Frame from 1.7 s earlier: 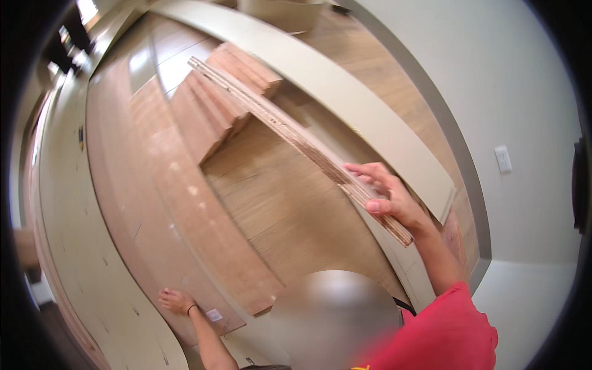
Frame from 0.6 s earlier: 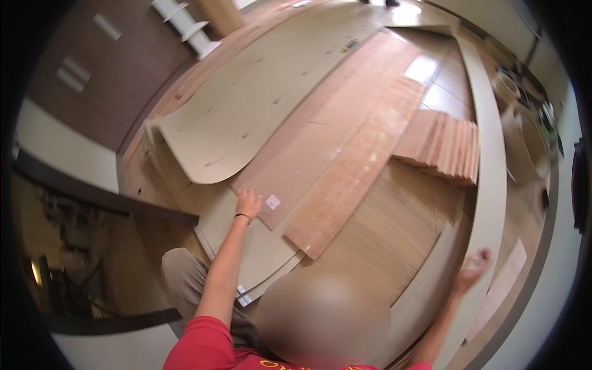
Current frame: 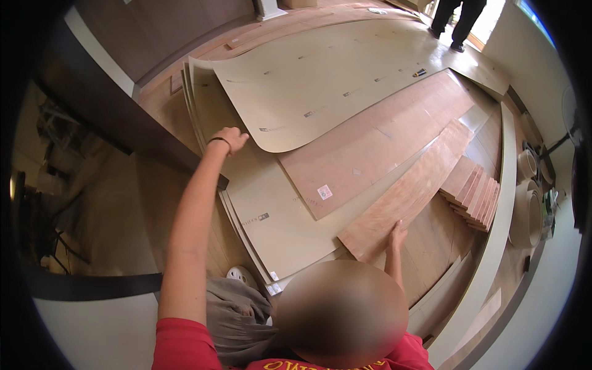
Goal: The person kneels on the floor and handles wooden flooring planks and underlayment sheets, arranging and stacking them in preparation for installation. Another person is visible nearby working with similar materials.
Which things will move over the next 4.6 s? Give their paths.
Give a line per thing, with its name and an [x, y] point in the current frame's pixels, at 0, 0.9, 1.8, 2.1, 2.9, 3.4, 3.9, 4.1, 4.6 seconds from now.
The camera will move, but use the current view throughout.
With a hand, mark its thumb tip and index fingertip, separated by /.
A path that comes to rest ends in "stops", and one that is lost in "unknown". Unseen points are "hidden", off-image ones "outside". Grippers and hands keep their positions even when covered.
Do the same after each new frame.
long plywood plank with white patches: [413, 190] [419, 268] [417, 261] [425, 244] stops
large beige laminate sheet: [324, 79] [320, 82] [319, 84] [321, 74] [321, 74] [321, 74] [321, 74] [321, 74] [348, 46]
left hand: [249, 137]/[234, 147] [244, 147]/[243, 144] [248, 116]/[234, 98] [291, 147]/[296, 132] unknown
right hand: [400, 219]/[400, 227] [386, 347]/[380, 353] [370, 329]/[385, 322] [409, 249]/[420, 244] [479, 197]/[491, 206] [367, 214]/[378, 199] [337, 297]/[344, 288] [333, 295]/[338, 288] [342, 297]/[348, 295]

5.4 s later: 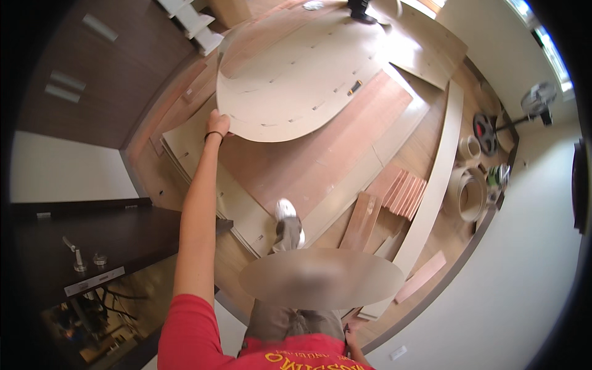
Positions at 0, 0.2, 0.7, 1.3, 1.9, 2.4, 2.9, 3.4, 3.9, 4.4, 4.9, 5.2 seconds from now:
wide plywood board with sticker: [319, 157] [319, 157] [319, 157] [319, 157] [319, 157] [320, 153] [307, 147] [306, 149] [286, 147] [262, 146] [263, 132] [260, 136]
large beige laminate sheet: [296, 83] [286, 63] [270, 67] [285, 106] [295, 116] [297, 100] [290, 104] [283, 115] [262, 135] [256, 112] [279, 106] [274, 111]
left hand: [223, 117]/[225, 114] [225, 113]/[224, 111] [211, 152]/[211, 154] [207, 126]/[202, 121] [215, 120]/[216, 122] [162, 117]/[166, 108] [161, 124]/[161, 109] [190, 132]/[190, 122] [241, 158]/[233, 154] [242, 152]/[237, 154] [250, 142]/[252, 150] [246, 145]/[248, 148]
right hand: [343, 331]/[344, 330] [342, 314]/[344, 314] [346, 239]/[348, 241] [339, 196]/[348, 196] [337, 180]/[338, 186] [335, 177]/[350, 175] [320, 141]/[338, 139] [319, 139]/[327, 137] [281, 176]/[276, 159] [271, 140]/[275, 141] [309, 134]/[309, 132] [301, 142]/[300, 137]

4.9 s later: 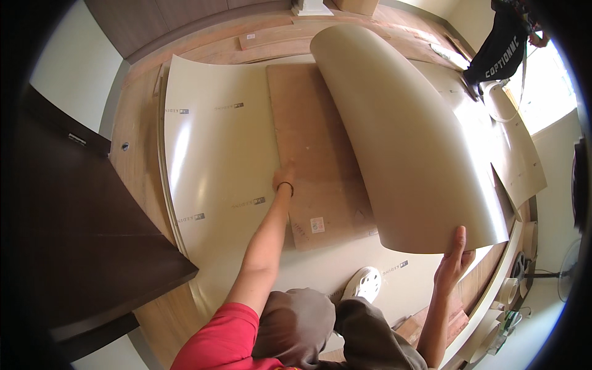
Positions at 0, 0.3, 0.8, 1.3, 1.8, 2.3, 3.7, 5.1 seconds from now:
wide plywood board with sticker: [324, 157] [314, 160] [271, 167] [435, 214] [413, 217] [413, 217] [431, 199] hidden
large beige laminate sheet: [412, 139] [402, 141] [385, 130] [342, 153] [353, 158] [375, 141] [375, 141] [312, 155]
left hand: [292, 161]/[285, 173] [284, 161]/[282, 167] [210, 171]/[214, 176] [198, 176]/[198, 179] [192, 192]/[193, 186] [288, 197]/[288, 165] [379, 222]/[391, 211] [191, 184]/[190, 188]
right hand: [462, 232]/[458, 225] [444, 239]/[442, 227] [375, 244]/[373, 235] [278, 270]/[252, 258] [269, 280]/[252, 259] [418, 235]/[420, 236] [440, 198]/[432, 197] [315, 267]/[298, 247]

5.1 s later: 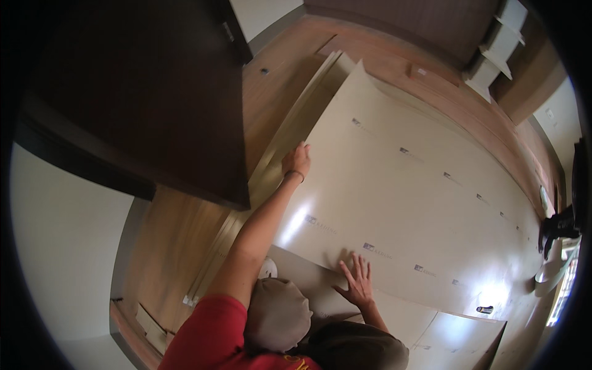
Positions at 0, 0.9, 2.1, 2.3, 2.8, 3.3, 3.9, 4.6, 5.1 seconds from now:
large beige laminate sheet: [407, 203] [394, 204] [452, 220] stops
left hand: [308, 145]/[303, 147] [301, 150]/[297, 150] [306, 200]/[316, 188] [310, 222]/[318, 211] [338, 248]/[340, 237] [442, 249]/[446, 240] [377, 185]/[375, 180] [440, 331]/[443, 324] [436, 339]/[439, 331]
right hand: [337, 286]/[342, 261] [335, 268]/[323, 253] outside outside outside outside outside outside outside

